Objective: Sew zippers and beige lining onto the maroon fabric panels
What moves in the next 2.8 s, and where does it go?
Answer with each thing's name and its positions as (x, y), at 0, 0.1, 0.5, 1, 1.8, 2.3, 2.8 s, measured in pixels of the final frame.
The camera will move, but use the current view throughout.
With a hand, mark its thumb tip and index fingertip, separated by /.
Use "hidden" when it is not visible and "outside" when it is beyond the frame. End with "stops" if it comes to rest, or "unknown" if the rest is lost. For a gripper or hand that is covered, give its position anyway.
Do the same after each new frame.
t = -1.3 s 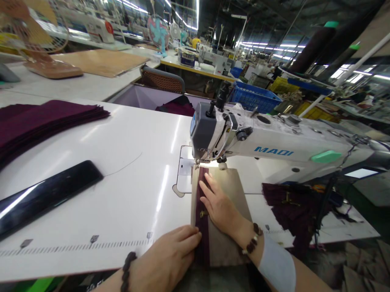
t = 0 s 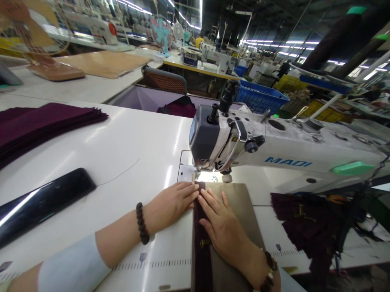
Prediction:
maroon zipper with gold pull: (202, 242) (203, 239) (205, 225) (203, 225) (196, 224) stops
beige lining piece: (239, 219) (239, 217) (239, 206) (237, 207) (233, 201) stops
maroon fabric panel: (34, 126) (34, 126) (34, 126) (34, 126) outside outside (6, 150)
left hand: (197, 205)/(201, 196) (197, 205)/(202, 194) (197, 198)/(204, 185) (170, 187)/(177, 174) outside outside (90, 155)/(81, 160)
right hand: (205, 218)/(196, 197) (205, 217)/(197, 196) (206, 204)/(199, 186) (206, 202)/(199, 186) (203, 206)/(199, 188) (202, 206)/(198, 187) (204, 203)/(198, 186)

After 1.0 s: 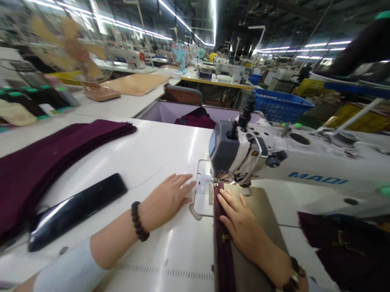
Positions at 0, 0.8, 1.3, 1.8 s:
beige lining piece: (259, 223) (254, 215) stops
maroon fabric panel: (46, 158) (4, 163) (9, 160) (41, 162)
left hand: (190, 195)/(196, 183) (43, 179)/(31, 182) (26, 168)/(14, 170) (128, 163)/(122, 168)

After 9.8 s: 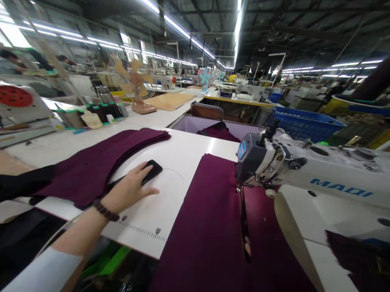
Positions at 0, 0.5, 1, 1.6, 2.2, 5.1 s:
beige lining piece: (288, 223) (288, 223) (280, 234) (277, 229) (279, 230) (291, 223)
maroon fabric panel: (222, 231) (222, 231) (236, 192) (253, 191) (254, 192) (233, 246)
left hand: (159, 194)/(157, 171) outside (257, 217)/(247, 227) (276, 214)/(246, 204) (278, 218)/(246, 209) outside/(249, 264)

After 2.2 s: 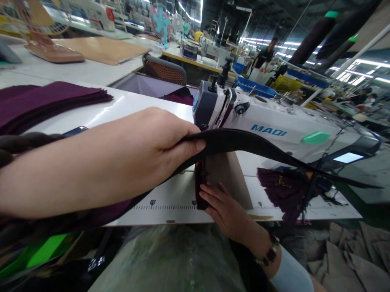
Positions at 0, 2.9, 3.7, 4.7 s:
maroon zipper with gold pull: (201, 177) (201, 176) (201, 174) (200, 160)
beige lining piece: (225, 174) (234, 167) (234, 167) (232, 159)
maroon fabric panel: (204, 144) (192, 197) (192, 190) (191, 177)
left hand: (210, 146)/(189, 154) (193, 227)/(201, 205) (193, 225)/(203, 206) (194, 191)/(200, 180)
right hand: (208, 209)/(198, 195) (277, 175)/(270, 186) (207, 190)/(201, 173) (204, 167)/(201, 155)

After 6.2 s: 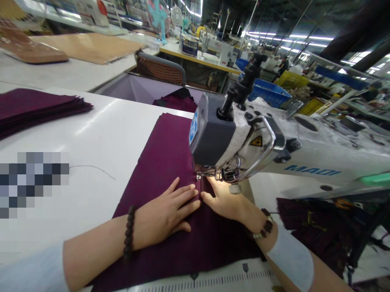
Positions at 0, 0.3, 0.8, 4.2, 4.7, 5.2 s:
maroon zipper with gold pull: (202, 183) (202, 183) (201, 184) (240, 186) (238, 184) (236, 188)
beige lining piece: (247, 191) (247, 190) (247, 189) (240, 241) (239, 234) (232, 250)
maroon fabric panel: (186, 203) (186, 203) (185, 204) (254, 197) (251, 196) (253, 199)
left hand: (191, 227)/(200, 204) (191, 227)/(201, 204) (191, 226)/(201, 204) (187, 198)/(193, 194) (190, 193)/(195, 194) (186, 200)/(199, 197)

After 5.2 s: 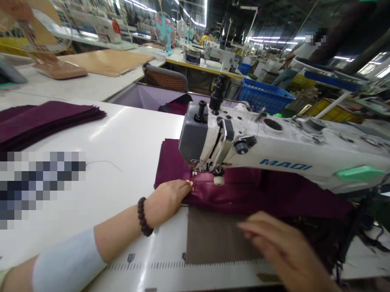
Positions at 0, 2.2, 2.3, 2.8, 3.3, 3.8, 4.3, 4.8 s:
maroon fabric panel: (241, 193) (247, 188) (246, 188) (237, 196) (230, 195) stops
left hand: (181, 193)/(193, 192) (199, 184)/(192, 187) (199, 188)/(192, 188) (192, 204)/(192, 182) (193, 205)/(194, 180) (193, 205)/(195, 180) (192, 205)/(193, 178) (192, 204)/(193, 178)
right hand: (256, 238)/(238, 228) (219, 196)/(215, 203) (215, 191)/(211, 193) (202, 195)/(197, 178) (300, 106)/(293, 89) (274, 97)/(267, 100) (332, 27)/(311, 86) unknown

